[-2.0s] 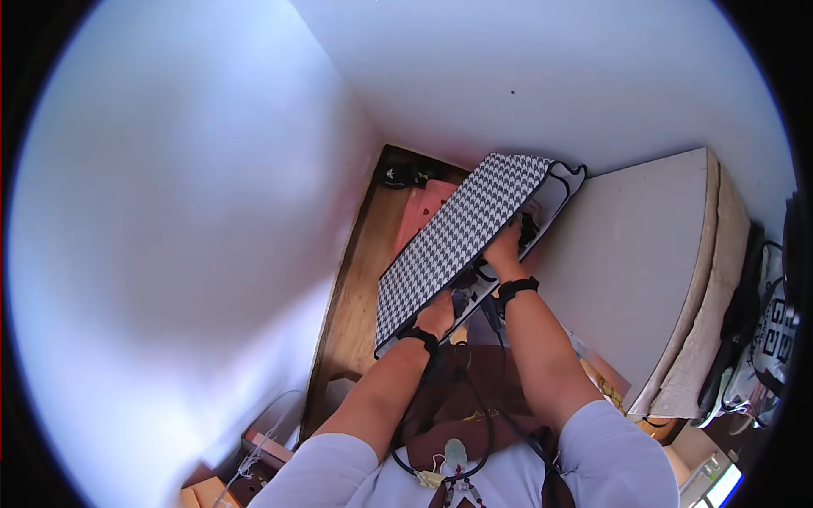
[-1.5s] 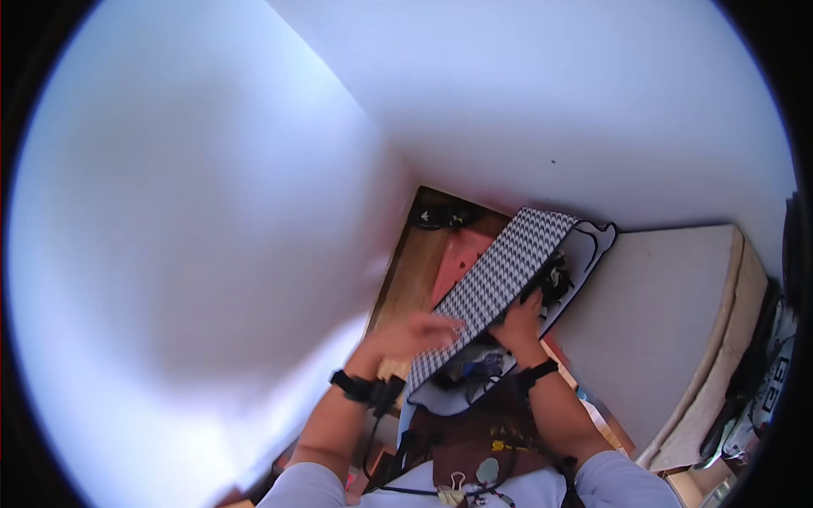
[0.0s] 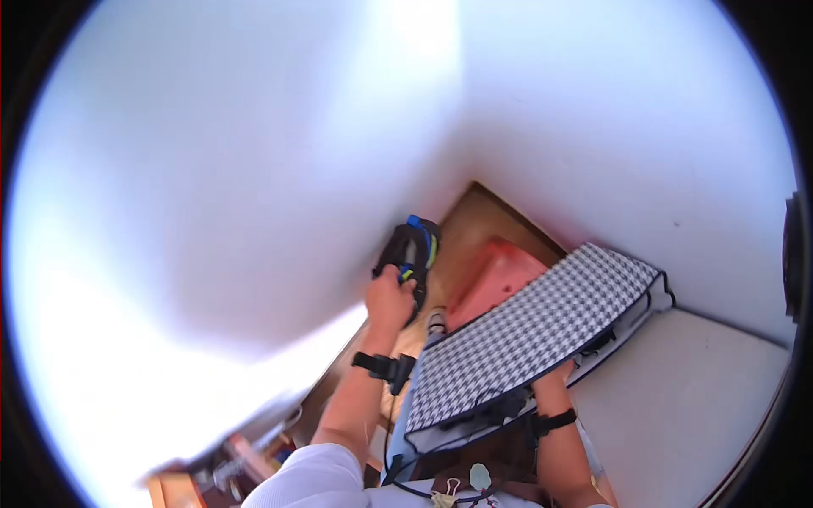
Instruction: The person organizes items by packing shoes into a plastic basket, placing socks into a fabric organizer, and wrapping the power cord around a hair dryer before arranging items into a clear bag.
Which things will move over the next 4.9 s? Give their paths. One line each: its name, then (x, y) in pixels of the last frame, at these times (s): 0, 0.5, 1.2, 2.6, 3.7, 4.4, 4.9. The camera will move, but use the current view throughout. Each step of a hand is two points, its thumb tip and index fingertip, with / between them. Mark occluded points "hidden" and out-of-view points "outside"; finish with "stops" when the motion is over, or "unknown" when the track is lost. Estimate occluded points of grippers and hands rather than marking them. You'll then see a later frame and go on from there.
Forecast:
houndstooth fabric organizer bag: (533, 337) (521, 371) (500, 470) stops
pair of black shoes with blue and green accents: (409, 257) outside outside outside outside outside outside
left hand: (412, 282)/(398, 277) outside outside outside outside outside unknown
right hand: (533, 342)/(548, 332) (517, 395)/(532, 371) outside outside outside outside outside

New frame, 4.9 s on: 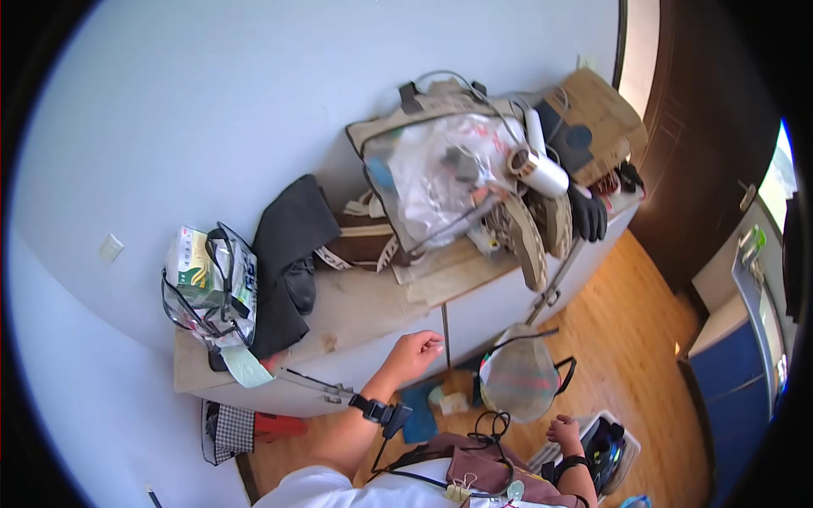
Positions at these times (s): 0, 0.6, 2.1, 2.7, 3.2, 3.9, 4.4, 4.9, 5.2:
white hair dryer with gray cord: (539, 163) (539, 163) (485, 248) (447, 313) (237, 493) hidden hidden hidden hidden
beige-trimmed storage bag with clear panel: (438, 171) (450, 166) (497, 134) (479, 149) (444, 162) (445, 172) stops
left hand: (441, 348)/(441, 340) (398, 168)/(396, 180) (390, 155)/(456, 168) (398, 319)/(361, 283) outside unknown
right hand: (553, 421)/(556, 417) (586, 310)/(583, 302) (531, 294)/(515, 256) (491, 258)/(469, 216) (433, 229)/(411, 192) (473, 431)/(449, 419) (432, 348)/(426, 340) outside outside

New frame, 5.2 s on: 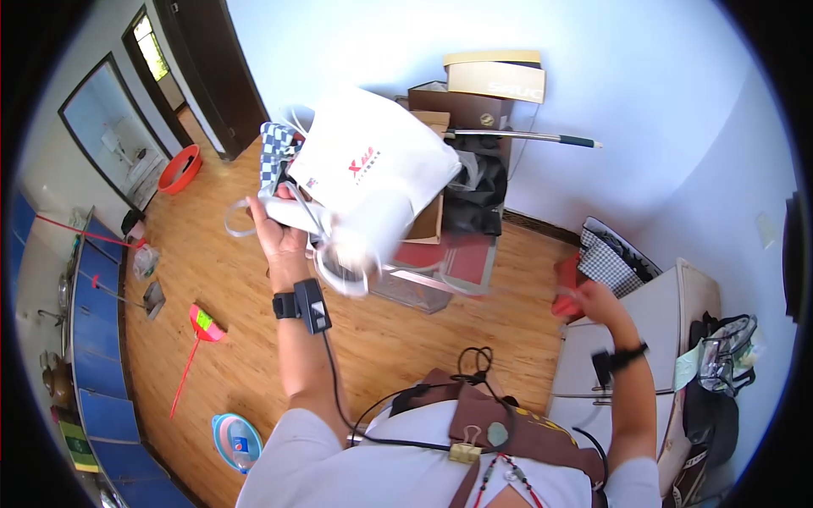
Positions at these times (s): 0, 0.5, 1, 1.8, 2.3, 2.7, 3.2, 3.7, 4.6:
white hair dryer with gray cord: (333, 229) (405, 259) (424, 164) (469, 197) (533, 300) (529, 201) (567, 255) (581, 302) (588, 294)
left hand: (250, 198)/(276, 190) (383, 209)/(366, 209) (323, 168)/(347, 152) (380, 169)/(384, 170) (559, 205)/(555, 213) (449, 142)/(457, 143) (571, 185)/(567, 185) (617, 258)/(612, 250) (623, 268)/(615, 258)
right hand: (573, 294)/(580, 298) (719, 252)/(697, 229) (611, 362)/(607, 361) (546, 408)/(546, 397) (630, 251)/(627, 258) (535, 357)/(530, 349) (623, 299)/(627, 304) (616, 300)/(615, 305) (635, 301)/(639, 308)

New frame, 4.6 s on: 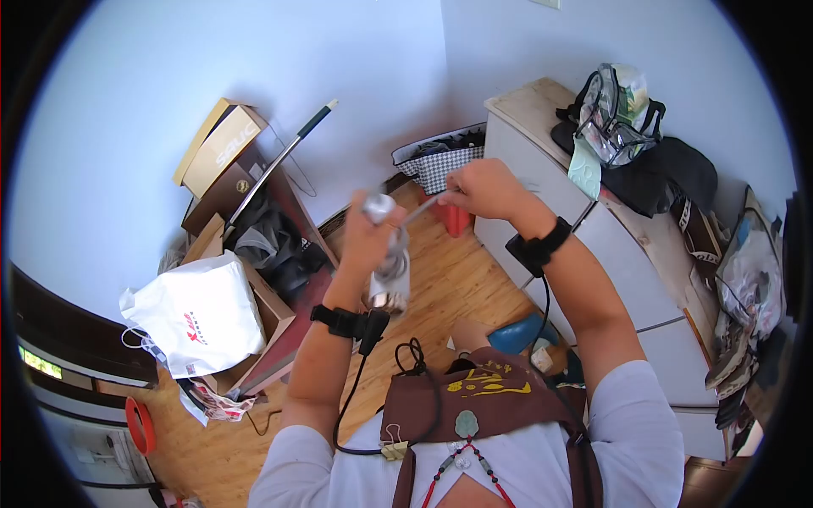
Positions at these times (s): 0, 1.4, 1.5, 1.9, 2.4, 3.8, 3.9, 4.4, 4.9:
white hair dryer with gray cord: (387, 260) (617, 165) (642, 169) (673, 140) (631, 108) (654, 123) (645, 118) (645, 139) (643, 122)
clear bag with black trim: (617, 114) (617, 114) (617, 114) (617, 121) (612, 114) (619, 122) (618, 119) (629, 118) (609, 98)
left hand: (392, 206)/(381, 204) (642, 146)/(636, 128) (654, 147)/(660, 128) (619, 69)/(608, 60) (587, 66)/(590, 65) (618, 62)/(620, 63) (616, 59)/(617, 60) (642, 57)/(642, 58) (603, 32)/(600, 30)
right hand: (444, 208)/(459, 206) (604, 165)/(618, 161) (630, 175)/(640, 170) (678, 121)/(677, 126) (634, 84)/(636, 101) (665, 105)/(661, 114) (654, 99)/(653, 110) (653, 118)/(654, 132) (651, 104)/(654, 108)

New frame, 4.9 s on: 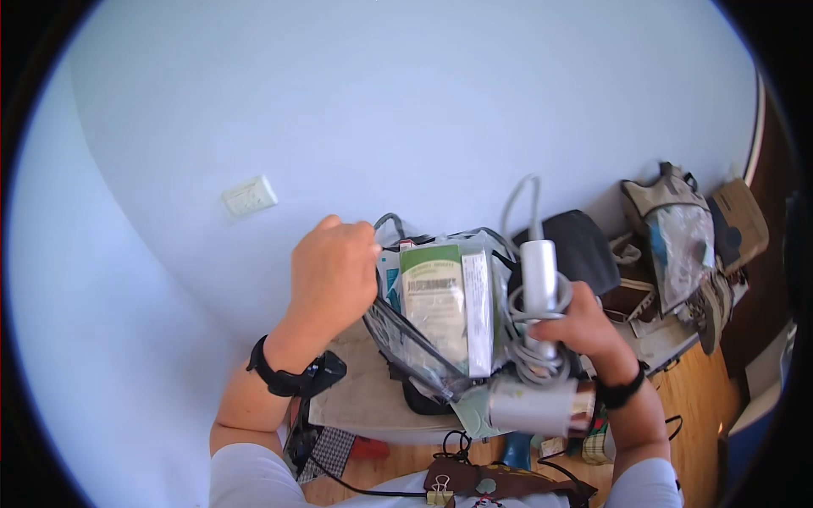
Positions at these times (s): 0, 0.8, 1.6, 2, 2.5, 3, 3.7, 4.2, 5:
white hair dryer with gray cord: (541, 359) (521, 310) (545, 295) (589, 341) (535, 361) (443, 355) (505, 339) (524, 328) (622, 408)
clear bag with black trim: (438, 309) (437, 303) (442, 312) (465, 310) (474, 300) (343, 292) (319, 340) (356, 330) (344, 333)
beige and gray socks: hidden hidden hidden hidden hidden hidden (456, 313) (456, 313) (469, 298)
left hand: (373, 240)/(367, 243) (428, 224)/(417, 227) (432, 288)/(395, 234) (445, 275)/(407, 244) (409, 260)/(413, 235) (242, 255)/(245, 224) (245, 340)/(273, 332) (324, 341)/(323, 331) (482, 310)/(453, 287)
right hand: (533, 316)/(529, 297) (518, 262)/(517, 260) (554, 246)/(545, 246) (595, 299)/(584, 297) (538, 324)/(527, 324) (433, 308)/(423, 309) (501, 305)/(498, 304) (524, 295)/(523, 272) (644, 382)/(654, 352)

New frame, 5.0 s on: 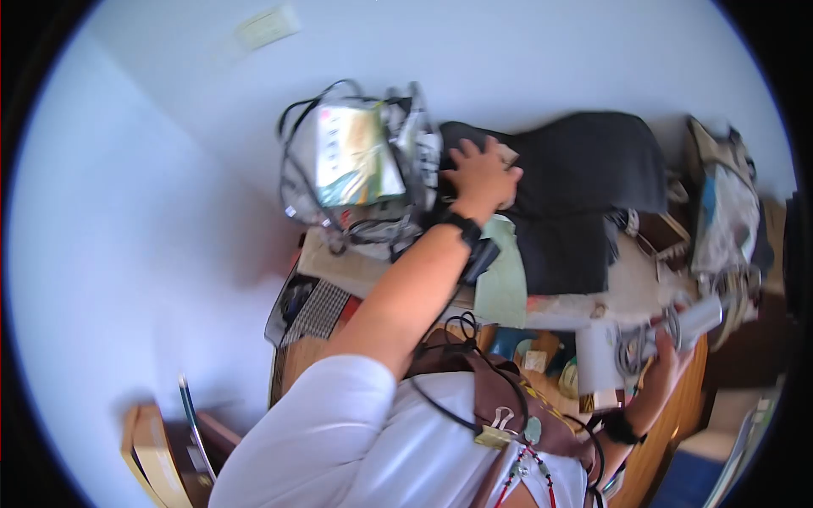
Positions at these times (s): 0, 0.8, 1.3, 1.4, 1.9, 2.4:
white hair dryer with gray cord: (631, 351) (600, 335) (439, 366) (373, 356) (297, 320) (319, 318)
beige and gray socks: (504, 159) (381, 226) (205, 276) (235, 273) (320, 249) (328, 252)
left hand: (515, 177)/(488, 143) (357, 212)/(368, 186) (194, 276)/(195, 262) (234, 270)/(231, 259) (317, 266)/(318, 255) (318, 278)/(324, 265)
right hand: (664, 333)/(680, 305) (619, 318)/(628, 292) (442, 366)/(464, 324) (373, 359)/(392, 314) (290, 336)/(304, 310) (306, 329)/(322, 304)

